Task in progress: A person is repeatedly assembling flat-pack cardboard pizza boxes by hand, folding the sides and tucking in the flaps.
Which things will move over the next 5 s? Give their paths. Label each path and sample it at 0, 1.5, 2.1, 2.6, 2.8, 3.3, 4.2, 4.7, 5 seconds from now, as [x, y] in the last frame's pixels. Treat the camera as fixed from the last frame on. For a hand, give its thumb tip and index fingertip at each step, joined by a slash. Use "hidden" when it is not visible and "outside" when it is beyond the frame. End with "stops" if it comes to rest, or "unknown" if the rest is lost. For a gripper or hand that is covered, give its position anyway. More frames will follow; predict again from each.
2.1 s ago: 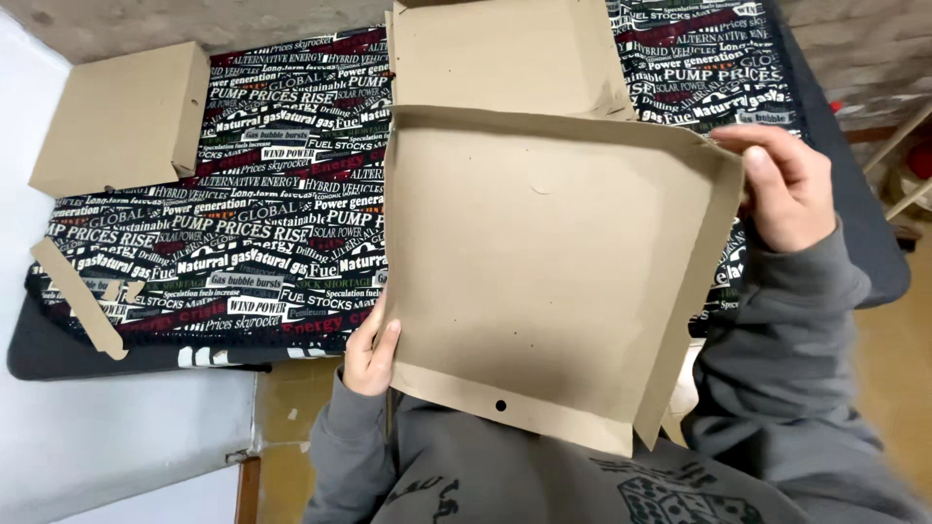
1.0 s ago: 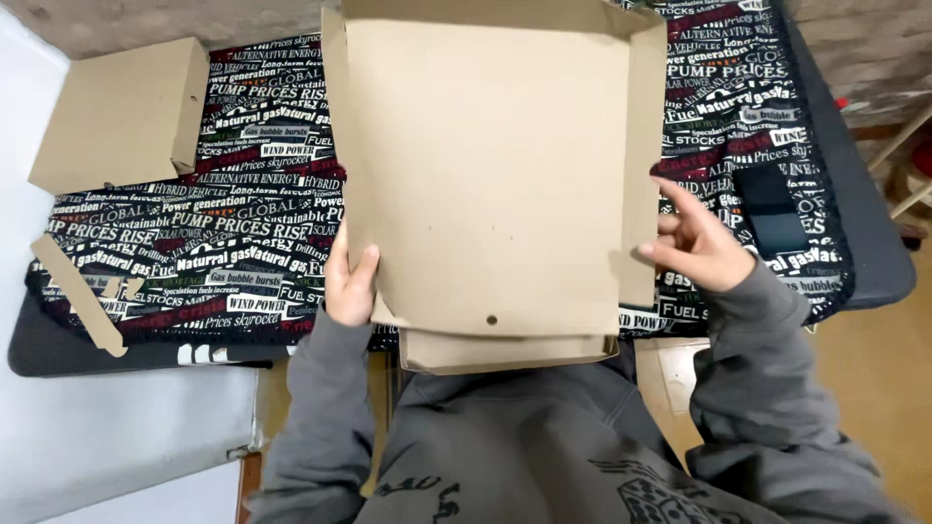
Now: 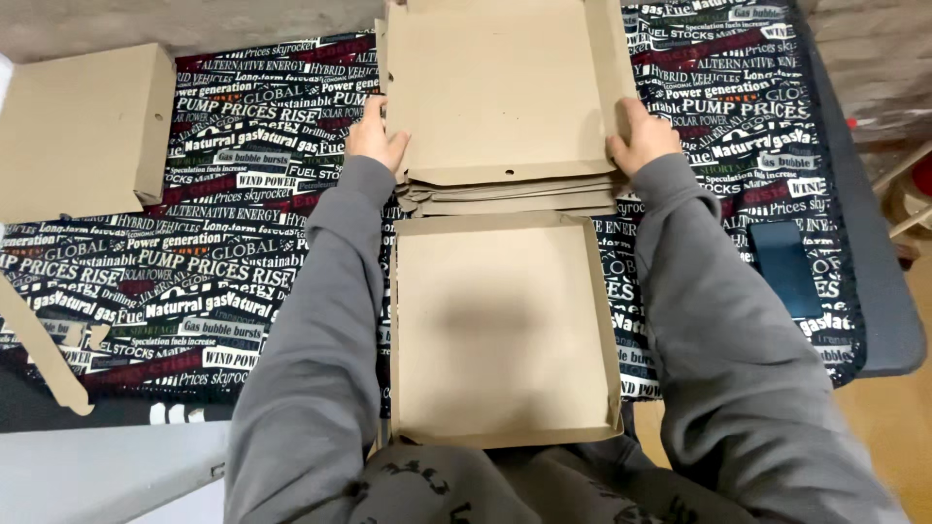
cardboard pizza box tray: [504, 329] [506, 332] [501, 331] [501, 327] [506, 329] [514, 333] [505, 127] [517, 48] [507, 75]
left hand: [408, 132]/[386, 102] [395, 282]/[381, 255] [408, 459]/[397, 419] [383, 434]/[395, 412] [414, 424]/[414, 435] [424, 433]/[427, 425] [408, 295]/[406, 294] [430, 151]/[420, 144] [437, 150]/[415, 124]
right hand: [610, 141]/[619, 101] [613, 228]/[608, 214] [746, 268]/[802, 258] [734, 272]/[797, 258] [651, 345]/[650, 338] [644, 426]/[641, 366] [661, 262]/[668, 181] [646, 124]/[646, 96] [618, 154]/[620, 116]

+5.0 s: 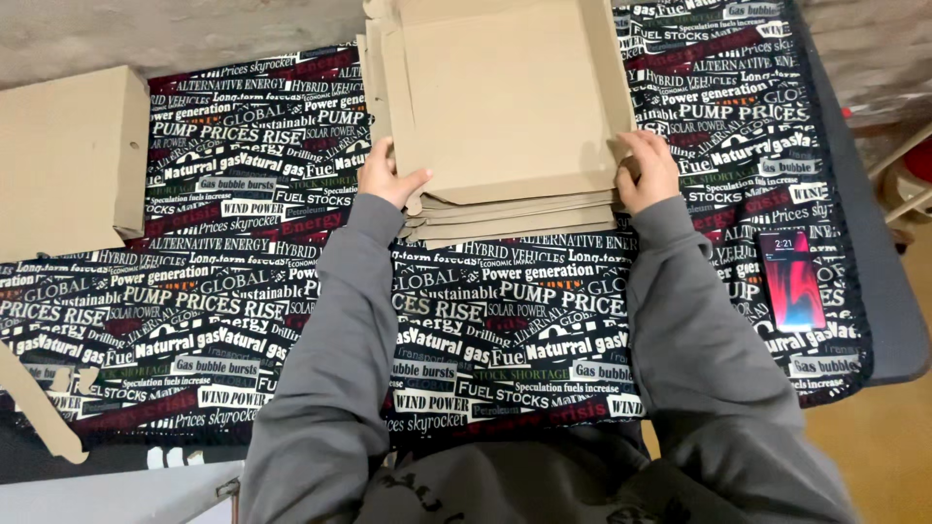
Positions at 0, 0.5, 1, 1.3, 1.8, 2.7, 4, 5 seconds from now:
cardboard pizza box tray: [504, 90] [508, 98] [505, 94] [489, 100] [495, 108] stops
cardboard pizza box lid with hole and notch: [61, 163] [61, 163] [61, 163] [61, 163] [52, 170] [35, 150] [512, 320] [428, 261]
left hand: [434, 170]/[409, 144] [432, 181]/[410, 154] [427, 180]/[410, 155] [409, 171]/[399, 154] [171, 179]/[129, 170] [31, 243]/[8, 213] outside/[395, 449] [355, 432]/[342, 406]
right hand: [622, 166]/[624, 127] [603, 167]/[636, 140] [465, 127]/[485, 64] [458, 135]/[476, 80] [452, 131]/[472, 81] [463, 127]/[485, 79] [635, 321]/[638, 282] [640, 371]/[640, 333]

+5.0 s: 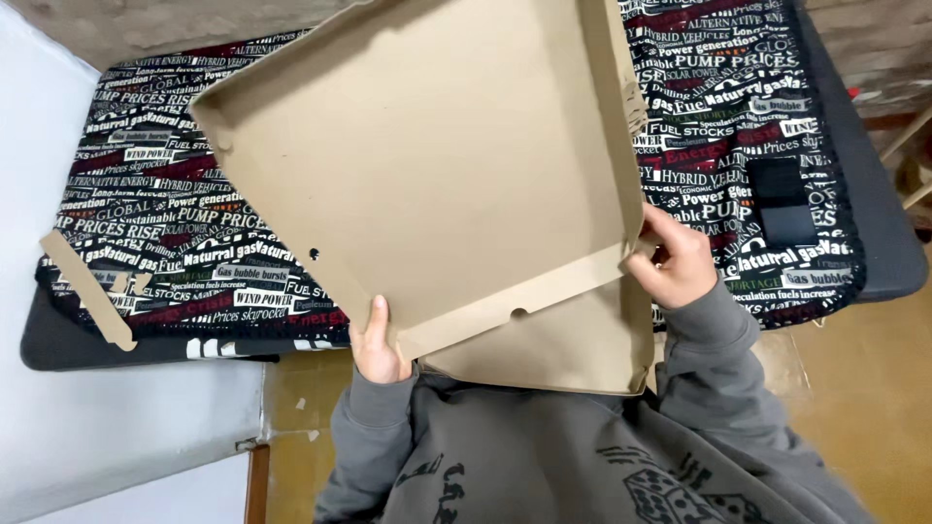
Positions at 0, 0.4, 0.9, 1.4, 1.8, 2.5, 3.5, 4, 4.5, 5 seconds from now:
cardboard pizza box lid with hole and notch: [444, 160] [503, 181] [484, 226] [466, 230] [474, 264] [492, 268] [530, 57] [509, 43] [502, 59] [502, 59]
cardboard pizza box tray: [561, 346] [561, 346] [561, 346] [561, 346] [561, 346] [561, 346] [561, 346] [526, 284] stops
left hand: [375, 297]/[366, 278] [370, 324]/[393, 263] [304, 225]/[299, 194] [226, 174]/[294, 215] [296, 110]/[305, 66] [337, 155]/[342, 138] [280, 173]/[310, 172] [440, 284]/[427, 264] [431, 369]/[421, 318] [410, 361]/[414, 327]
right hand: [627, 248]/[626, 209] [680, 219]/[679, 239] [662, 233]/[657, 218] [653, 185]/[642, 160] [628, 138]/[609, 125] [620, 157]/[602, 139] outside [613, 68]/[631, 46] [676, 256]/[675, 270] [643, 373]/[636, 331]

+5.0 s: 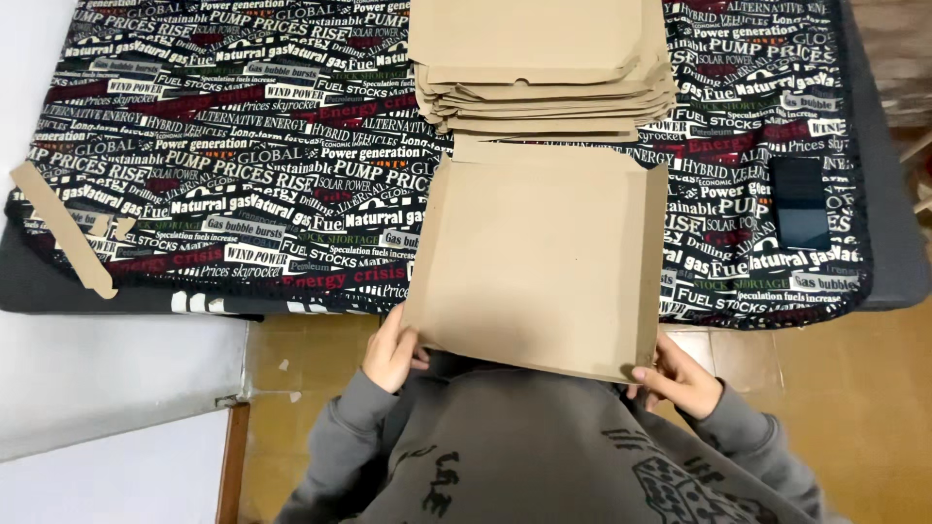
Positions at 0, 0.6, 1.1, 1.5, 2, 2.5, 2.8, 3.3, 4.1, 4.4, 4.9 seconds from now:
cardboard pizza box tray: [536, 262] [521, 229] [546, 106] outside outside outside outside outside [527, 1] outside [518, 4]
stack of flat cardboard box blanks: [539, 61] [539, 61] [539, 61] [539, 61] [539, 61] [539, 61] [539, 61] [539, 61] outside outside outside
left hand: [407, 336]/[413, 302] [416, 318]/[410, 290] [431, 228]/[417, 204] [417, 40]/[393, 2] [458, 90]/[435, 54] [461, 101]/[439, 58] [464, 95]/[440, 53] [429, 66]/[423, 43] [456, 16]/[415, 39] [461, 16]/[426, 34] [447, 32]/[418, 39]
right hand: [640, 366]/[636, 324] [654, 315]/[642, 284] [685, 203]/[678, 185] [673, 52]/outside [623, 89]/[638, 61] [590, 27]/outside outside [504, 2]/outside outside/[655, 15] outside/[647, 35] [601, 8]/[640, 36]

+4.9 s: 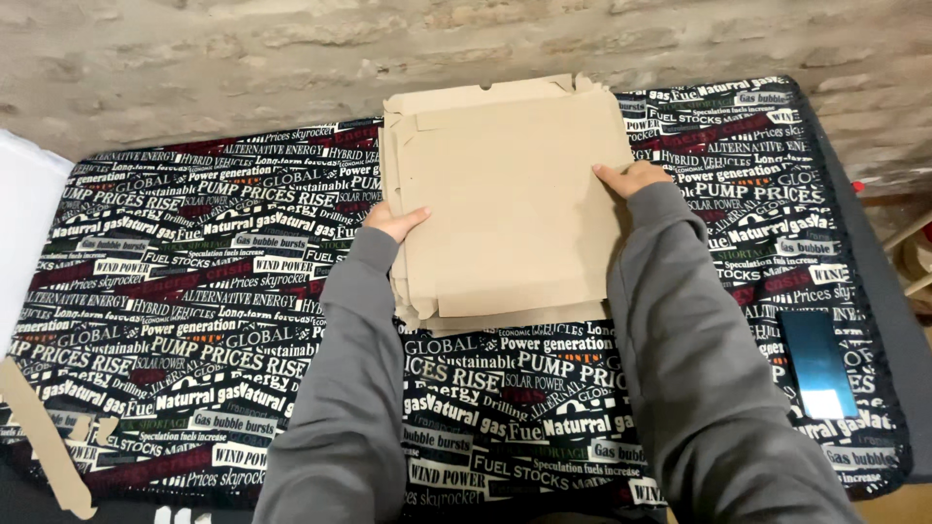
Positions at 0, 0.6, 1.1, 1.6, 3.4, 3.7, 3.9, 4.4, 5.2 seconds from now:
left hand: [438, 209]/[409, 205] [396, 216]/[369, 204] [393, 300]/[371, 267] [453, 467]/[426, 431] outside/[769, 492] outside [673, 468]/[639, 417] [490, 261]/[482, 223] [445, 281]/[451, 278]
right hand: [588, 166]/[629, 180] [462, 190]/[483, 150] [477, 206]/[483, 169] [601, 458]/[610, 416] unknown

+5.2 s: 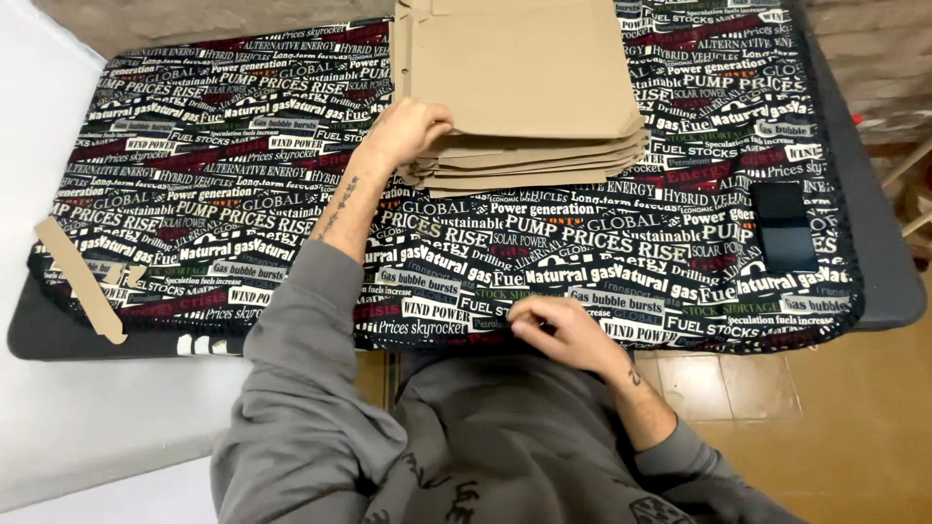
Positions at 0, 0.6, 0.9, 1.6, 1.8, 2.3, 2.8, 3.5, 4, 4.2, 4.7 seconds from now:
cardboard pizza box tray: [517, 61] [478, 203] [488, 211] [493, 203] [500, 199] [486, 206] [451, 217] [455, 216] [450, 216] [450, 217] [434, 213]
left hand: [447, 141]/[453, 141] [458, 320]/[458, 309] [442, 352]/[431, 331] [446, 316]/[438, 322] [439, 314]/[432, 320] [422, 312]/[415, 311] [494, 341]/[484, 320] [516, 331]/[508, 336] [511, 327]/[504, 334] [511, 325]/[504, 330] [491, 328]/[486, 322]
right hand: [512, 329]/[505, 324] [536, 274]/[546, 249] [538, 276]/[550, 269] [533, 291]/[546, 284] [535, 289]/[547, 283] [530, 305]/[532, 289] [551, 311]/[541, 288] [528, 317]/[528, 313] [528, 312]/[528, 310] [523, 311]/[518, 309] [528, 314]/[518, 299]

